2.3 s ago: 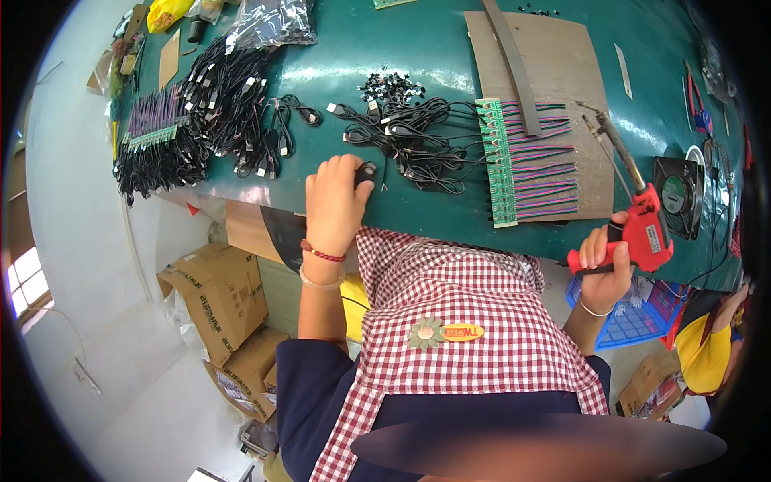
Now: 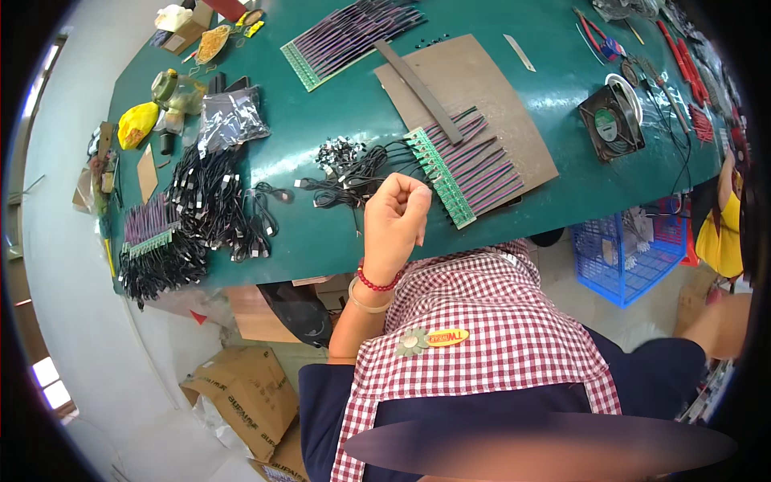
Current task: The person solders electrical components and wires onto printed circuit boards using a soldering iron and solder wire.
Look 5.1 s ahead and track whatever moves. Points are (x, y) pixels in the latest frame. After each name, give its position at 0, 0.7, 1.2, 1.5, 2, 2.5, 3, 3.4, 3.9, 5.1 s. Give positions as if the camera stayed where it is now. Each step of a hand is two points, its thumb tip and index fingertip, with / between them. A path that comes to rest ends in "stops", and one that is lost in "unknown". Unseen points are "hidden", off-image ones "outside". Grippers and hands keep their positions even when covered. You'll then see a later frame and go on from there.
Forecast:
red soldering gun: hidden (514, 158) (517, 151) (508, 157) (511, 156) (506, 156) (550, 194) (542, 232) stops
left hand: (423, 187)/(421, 192) (469, 218)/(469, 226) (477, 219)/(472, 218) (467, 216)/(459, 217) (472, 220)/(469, 216) (463, 214)/(459, 208) (434, 191)/(432, 189) (435, 190)/(432, 184) (434, 184)/(431, 184) (433, 184)/(435, 178)

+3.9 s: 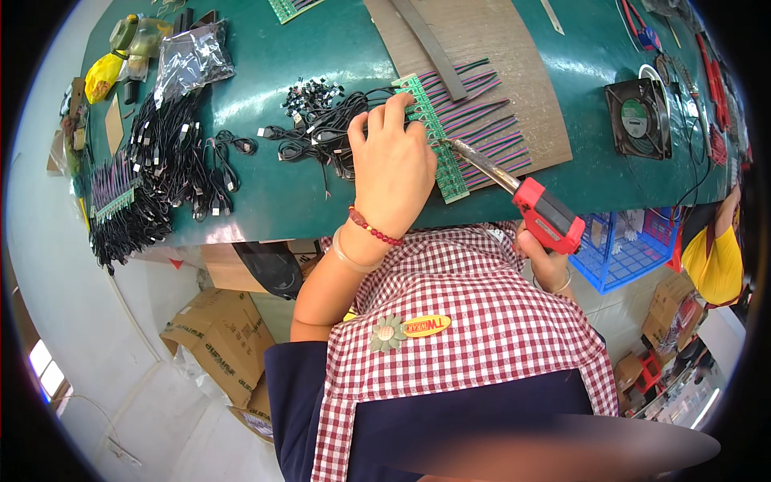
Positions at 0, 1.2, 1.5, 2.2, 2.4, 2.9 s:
red soldering gun: (536, 205) (537, 210) (540, 211) (537, 210) (543, 209) (571, 196)
left hand: (419, 143)/(415, 142) (418, 142)/(421, 135) (418, 142)/(421, 135) (419, 142)/(422, 135) (421, 139)/(422, 135) (344, 177)/(337, 167)
right hand: (516, 239)/(519, 223) (519, 245)/(520, 224) (521, 245)/(523, 226) (518, 243)/(522, 224) (522, 241)/(526, 221) (550, 223)/(548, 200)

